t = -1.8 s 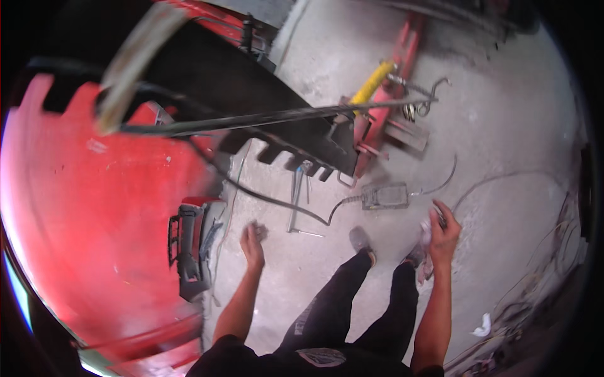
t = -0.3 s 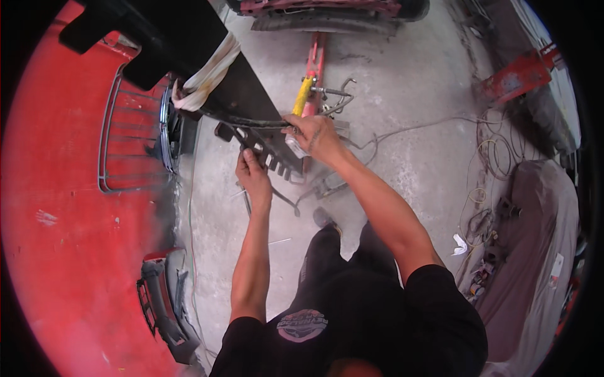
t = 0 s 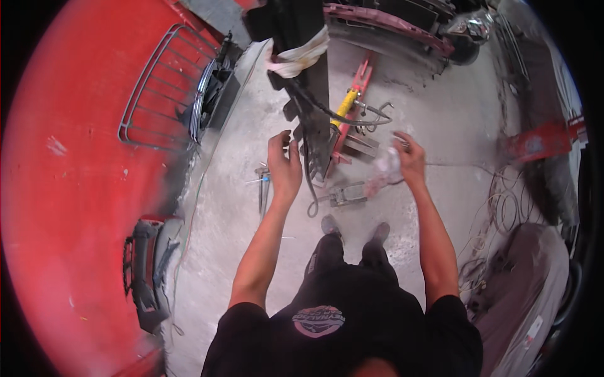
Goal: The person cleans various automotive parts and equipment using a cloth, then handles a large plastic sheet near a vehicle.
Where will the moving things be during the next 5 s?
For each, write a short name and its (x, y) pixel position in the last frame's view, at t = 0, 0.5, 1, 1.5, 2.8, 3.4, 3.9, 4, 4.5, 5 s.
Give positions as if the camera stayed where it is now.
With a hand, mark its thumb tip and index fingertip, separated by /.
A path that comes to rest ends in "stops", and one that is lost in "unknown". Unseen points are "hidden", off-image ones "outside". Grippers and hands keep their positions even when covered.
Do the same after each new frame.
dirty off-white rag: (385, 168) (384, 186) (340, 234) (388, 221) hidden (408, 197) stops
long dusty air hose with coupler: (444, 165) (442, 173) (487, 129) (420, 166) (444, 173) (444, 180) stops
left hand: (298, 142)/(296, 138) (385, 188)/(385, 180) (358, 244)/(358, 232) (393, 198)/(388, 199) (422, 196)/(421, 197) (421, 203)/(420, 204) (418, 204)/(417, 204) (418, 205)/(417, 205) (419, 205)/(420, 204) (423, 205)/(423, 203)
right hand: (397, 141)/(397, 133) (405, 173)/(399, 171) (543, 138)/(543, 130) (409, 202)/(406, 198) (432, 193)/(431, 191) (429, 202)/(429, 200) stops

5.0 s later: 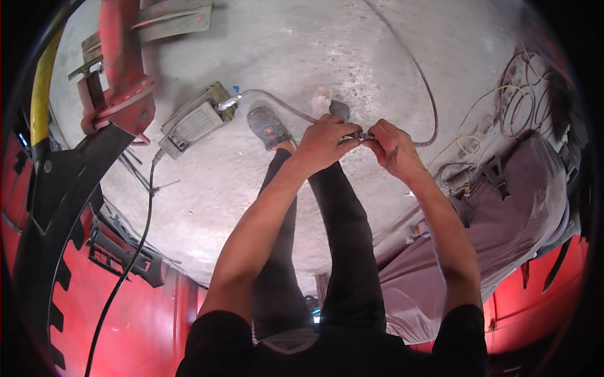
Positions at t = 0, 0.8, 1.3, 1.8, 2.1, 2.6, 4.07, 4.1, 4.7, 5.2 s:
dirty off-white rag: (322, 100) (322, 100) (322, 100) (322, 100) (322, 100) (322, 100) (351, 171) (339, 167) (290, 192) (301, 282)
long dusty air hose with coupler: (422, 75) (407, 57) (403, 50) (404, 75) (402, 84) (385, 39) (408, 57) stops
short pump inlet hose: (285, 105) (285, 102) (283, 99) (287, 103) (290, 102) (280, 103) (302, 98) stops
left hand: (355, 143)/(357, 131) (363, 137)/(363, 129) (363, 139)/(362, 131) (356, 140)/(359, 136) (358, 139)/(358, 135) (348, 137)/(357, 127) (262, 262)/(249, 243) (263, 258)/(249, 240) (275, 243)/(280, 231) (305, 339)/(325, 300)
right hand: (368, 140)/(373, 137) (371, 132)/(374, 123) (372, 136)/(376, 132) (368, 135)/(379, 138) (368, 135)/(374, 140) (359, 140)/(363, 134) (333, 183)/(329, 177) (323, 180)/(321, 172) (290, 265)/(283, 253) (321, 313)/(333, 288)

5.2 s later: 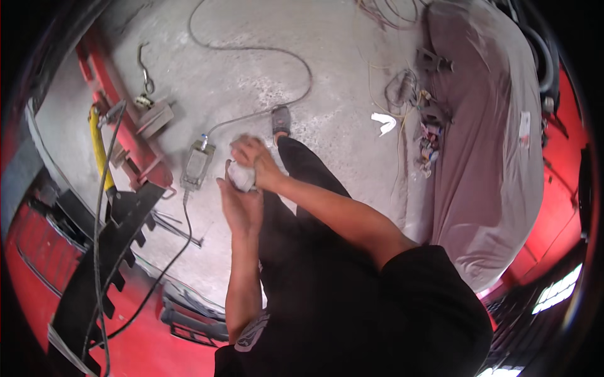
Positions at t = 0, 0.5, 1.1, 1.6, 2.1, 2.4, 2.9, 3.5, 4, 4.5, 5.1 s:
dirty off-white rag: (242, 175) (292, 183) (256, 184) (221, 180) (183, 180) (197, 172) (197, 172) hidden hidden hidden hidden
small white cloth strip: (385, 123) (385, 123) (385, 123) (381, 127) (400, 157) (398, 166) (360, 147) (444, 116) (457, 60) (490, 25) (491, 24)
left hand: (229, 179)/(236, 162) (297, 178)/(300, 168) (254, 197)/(245, 190) (207, 200)/(200, 196) (184, 199)/(172, 197) (271, 198)/(266, 195) (358, 134)/(371, 120) (359, 86)/(357, 82) outside/(372, 3) unknown
right hand: (233, 165)/(231, 151) (310, 190)/(310, 172) (390, 148)/(391, 144) (389, 130)/(391, 132) (404, 162)/(404, 162) (401, 165)/(402, 164) (373, 162)/(370, 146) (446, 110)/(440, 106) (459, 60)/(454, 53) (488, 20)/(484, 23) (491, 22)/(487, 22)

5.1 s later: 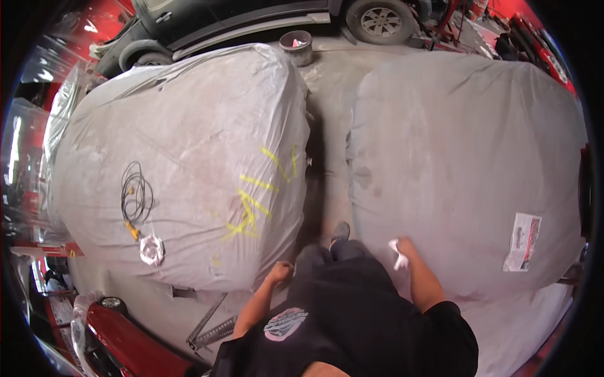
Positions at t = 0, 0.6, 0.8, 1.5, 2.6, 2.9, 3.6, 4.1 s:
small white cloth strip: (398, 254) (397, 188) (392, 162) (382, 56) (348, 25) (310, 19) (247, 25) (184, 48)
left hand: (287, 270)/(291, 271) (286, 126)/(289, 129) (291, 98)/(293, 100) (293, 67)/(294, 72) (281, 50)/(283, 52) (254, 49)/(256, 51) (209, 55)/(211, 57) (168, 69)/(169, 70)
right hand: (395, 244)/(393, 242) (396, 175)/(392, 177) (391, 151)/(386, 153) (372, 55)/(370, 55) (342, 26)/(341, 29) (307, 20)/(306, 23) (244, 27)/(245, 28) (178, 49)/(179, 50)

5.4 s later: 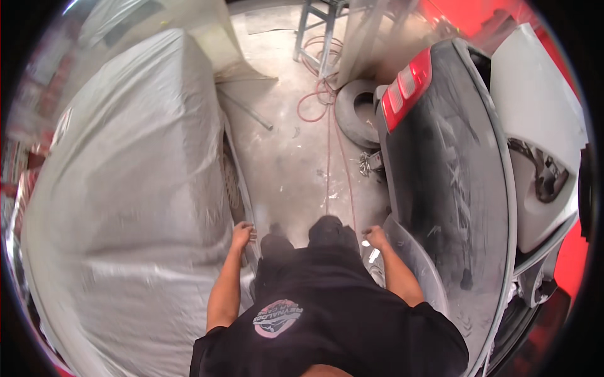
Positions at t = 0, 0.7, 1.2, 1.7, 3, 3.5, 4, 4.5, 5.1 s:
small white cloth strip: (370, 250) (345, 126) (324, 136) (312, 128) hidden hidden (382, 92) (367, 35) (366, 53)
red air hose with taped joint: (328, 160) (328, 160) (328, 160) (308, 146) (372, 131) (388, 116) (372, 108) (394, 96) (382, 94)
left hand: (251, 228)/(254, 225) (281, 127)/(280, 128) (279, 120)/(277, 117) (276, 114)/(275, 113) (344, 107)/(346, 113) (359, 27)/(369, 37) (363, 45)/(361, 49) (359, 32)/(364, 36) (375, 19)/(381, 32)
right hand: (368, 234)/(364, 231) (344, 117)/(342, 117) (327, 129)/(329, 127) (315, 121)/(317, 123) (375, 59)/(376, 68) (381, 36)/(391, 46) (387, 80)/(391, 90) (371, 28)/(371, 34) outside

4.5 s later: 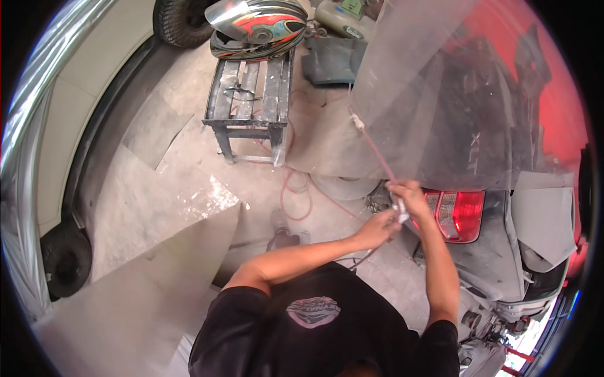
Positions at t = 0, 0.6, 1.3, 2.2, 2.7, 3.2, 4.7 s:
small white cloth strip: (401, 211) (417, 244) (429, 276) hidden hidden hidden hidden
red air hose with taped joint: (382, 162) (402, 203) (329, 245) (349, 199) (394, 193) (405, 225) (418, 151)
large translucent plastic sheet: (434, 99) (434, 99) (434, 99) (467, 130) (435, 105) (428, 86) (422, 3)
left hand: (403, 228)/(403, 222) (378, 149)/(390, 164) (346, 214)/(345, 213) (416, 193)/(421, 164) (400, 215)/(414, 206) (458, 159)/(464, 120) (389, 44)/(381, 38)
right hand: (396, 189)/(394, 191) (437, 293)/(440, 277) (406, 274)/(408, 268) (359, 268)/(360, 261) (410, 250)/(410, 251) (418, 260)/(415, 267) (456, 119)/(456, 128)

